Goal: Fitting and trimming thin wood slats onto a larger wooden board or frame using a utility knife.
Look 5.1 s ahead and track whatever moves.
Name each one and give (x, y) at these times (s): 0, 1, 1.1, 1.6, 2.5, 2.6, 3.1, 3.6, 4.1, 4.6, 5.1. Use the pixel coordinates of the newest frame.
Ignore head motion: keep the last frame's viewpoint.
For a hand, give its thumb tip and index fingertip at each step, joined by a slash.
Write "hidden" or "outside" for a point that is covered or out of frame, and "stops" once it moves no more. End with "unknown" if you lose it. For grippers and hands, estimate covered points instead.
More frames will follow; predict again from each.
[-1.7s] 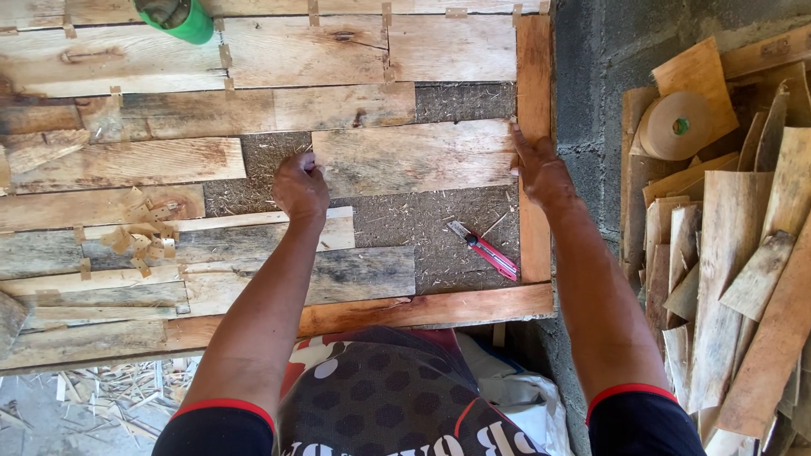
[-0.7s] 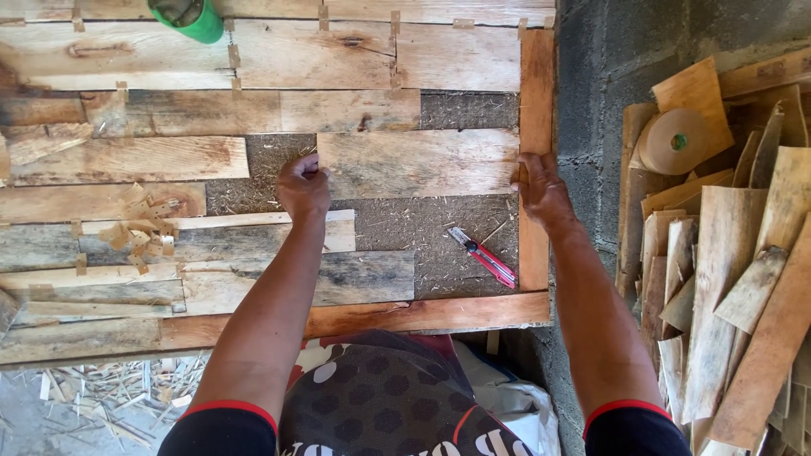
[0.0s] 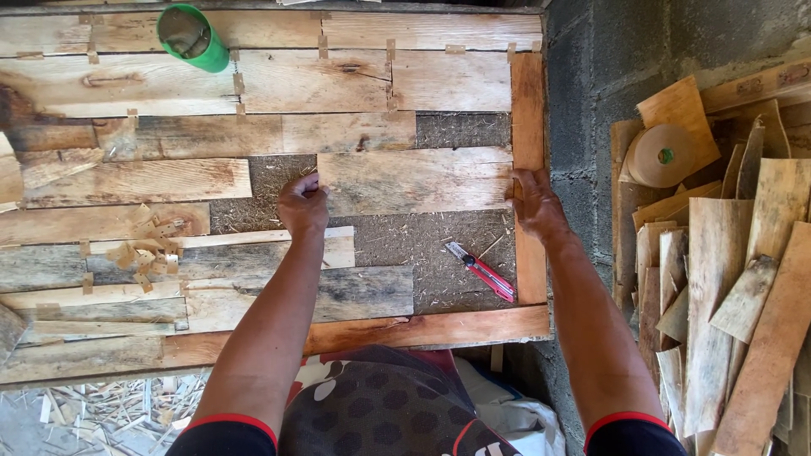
left hand: (327, 190)/(319, 178) (325, 190)/(318, 179) (325, 190)/(318, 179) (321, 190)/(318, 180) (313, 183)/(325, 145) (316, 187)/(328, 147) (320, 182)/(337, 151) (363, 177)/(381, 142) (366, 179)/(395, 144) (366, 178)/(395, 143) (347, 185)/(325, 171)

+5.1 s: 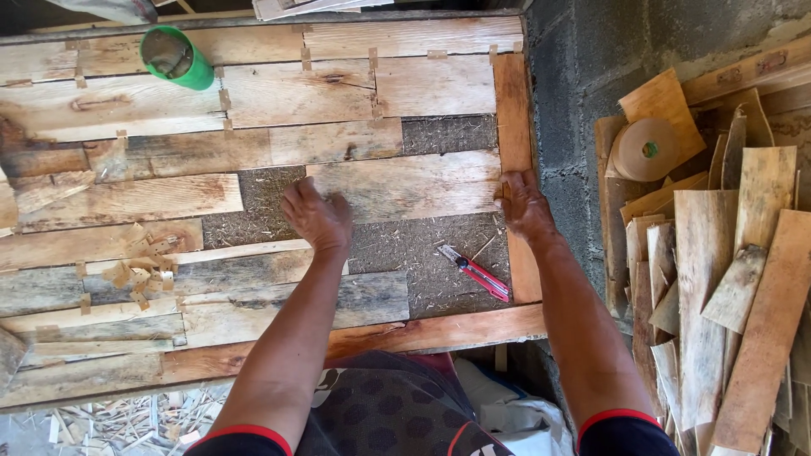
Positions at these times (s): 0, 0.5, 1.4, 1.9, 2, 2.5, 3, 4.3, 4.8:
left hand: (334, 195)/(312, 182) (338, 197)/(312, 189) (375, 217)/(378, 192) (378, 217)/(376, 193) (378, 217)/(376, 192) (380, 214)/(381, 192) (368, 237)/(359, 209) (129, 220)/(128, 221) (212, 317)/(214, 319)
right hand: (499, 202)/(501, 179) (498, 202)/(503, 180) (497, 200)/(501, 177) (497, 198)/(504, 173) (504, 195)/(507, 172) (472, 264)/(485, 245) (473, 280)/(482, 258) (324, 327)/(324, 315) (233, 313)/(231, 308)

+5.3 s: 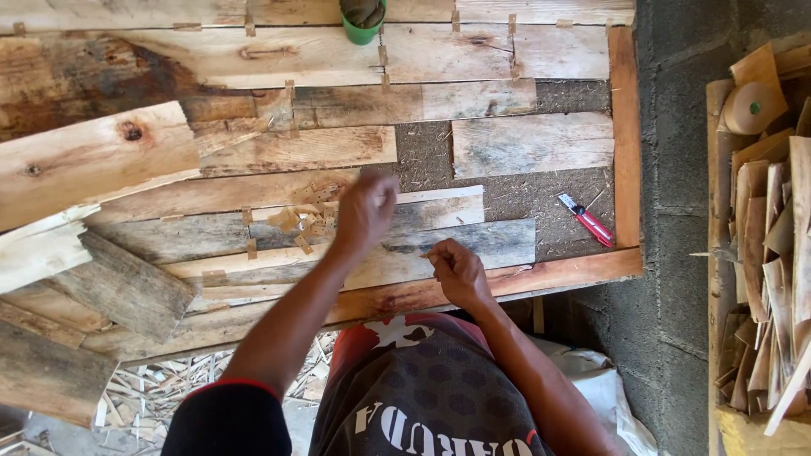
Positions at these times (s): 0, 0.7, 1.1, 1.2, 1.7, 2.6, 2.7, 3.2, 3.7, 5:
small piece of brown paper tape: (428, 255) (458, 290) (471, 259) (465, 227) (399, 132) (344, 4) (343, 2) (362, 5) (354, 4) (436, 161)
left hand: (394, 185)/(395, 188) (386, 54)/outside (417, 83)/(391, 73) (442, 145)/(427, 139) (398, 125)/(398, 126) (341, 0)/outside outside outside/(297, 2) outside (432, 150)/(433, 150)
right hand: (433, 256)/(430, 259) (462, 288)/(457, 286) (472, 250)/(469, 247) (468, 225)/(465, 223) (408, 131)/(410, 129) (359, 6)/outside (357, 6)/outside (377, 7)/outside (363, 2)/outside (443, 148)/(441, 150)

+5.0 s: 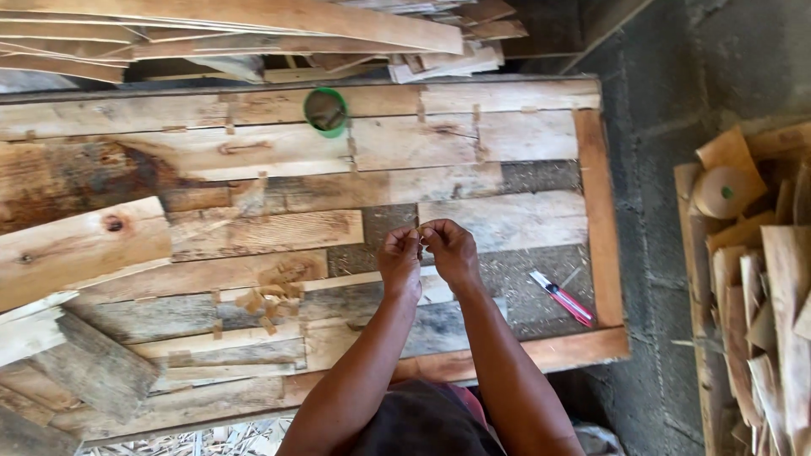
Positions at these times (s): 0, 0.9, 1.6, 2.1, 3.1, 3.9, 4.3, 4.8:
small piece of brown paper tape: (419, 241) (609, 219) (586, 214) (587, 212) (574, 210) (580, 214) (577, 207) (578, 206)
left hand: (416, 230)/(417, 229) (564, 251)/(569, 235) (562, 255)/(569, 234) (563, 259)/(577, 235) (550, 261)/(569, 241) (551, 253)/(563, 230) (541, 246)/(565, 228) (546, 261)/(569, 237)
right hand: (425, 229)/(423, 230) (601, 214)/(596, 216) (578, 215)/(579, 214) (574, 213)/(581, 211) (564, 208)/(579, 203) (569, 217)/(584, 201) (567, 210)/(581, 203) (559, 202)/(578, 200)

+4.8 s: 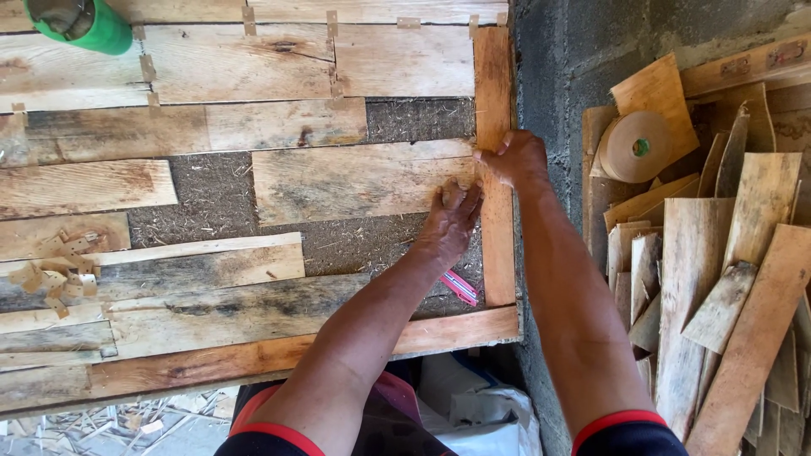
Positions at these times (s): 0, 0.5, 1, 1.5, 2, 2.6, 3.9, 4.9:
left hand: (447, 233)/(478, 204) (453, 209)/(474, 181) (454, 211)/(472, 169) (457, 258)/(446, 227) (227, 403)/(236, 407) (222, 411)/(240, 411) outside (88, 332)/(85, 333)
right hand: (474, 158)/(500, 155) (479, 170)/(503, 155) (495, 179)/(499, 152) (497, 238)/(507, 211) (454, 303)/(459, 287) (294, 337)/(291, 320) (240, 354)/(247, 331) (150, 324)/(154, 299)

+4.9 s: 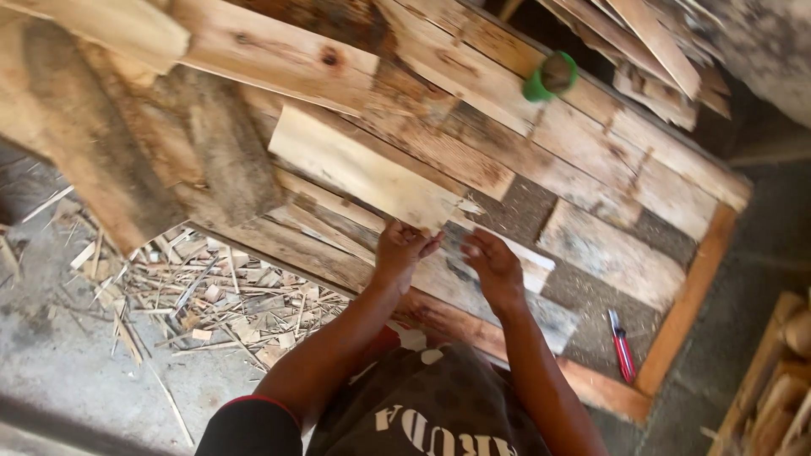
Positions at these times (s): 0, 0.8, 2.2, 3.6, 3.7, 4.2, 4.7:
red utility knife: (621, 346) (621, 346) (613, 332) (602, 326) (605, 325) (598, 339) (608, 319)
pale wood slat with jagged end: (367, 167) (577, 307) (606, 301) stops
left hand: (428, 230)/(420, 228) (552, 321)/(573, 304) (577, 308)/(588, 301) (575, 313)/(587, 301) (577, 312)/(592, 298) (579, 316)/(587, 306) (573, 314)/(592, 300)
right hand: (474, 249)/(474, 234) (576, 321)/(573, 320) (611, 348)/(624, 332) (607, 346)/(610, 318) (608, 346)/(612, 319) (603, 360)/(604, 335) (607, 335)/(615, 316)

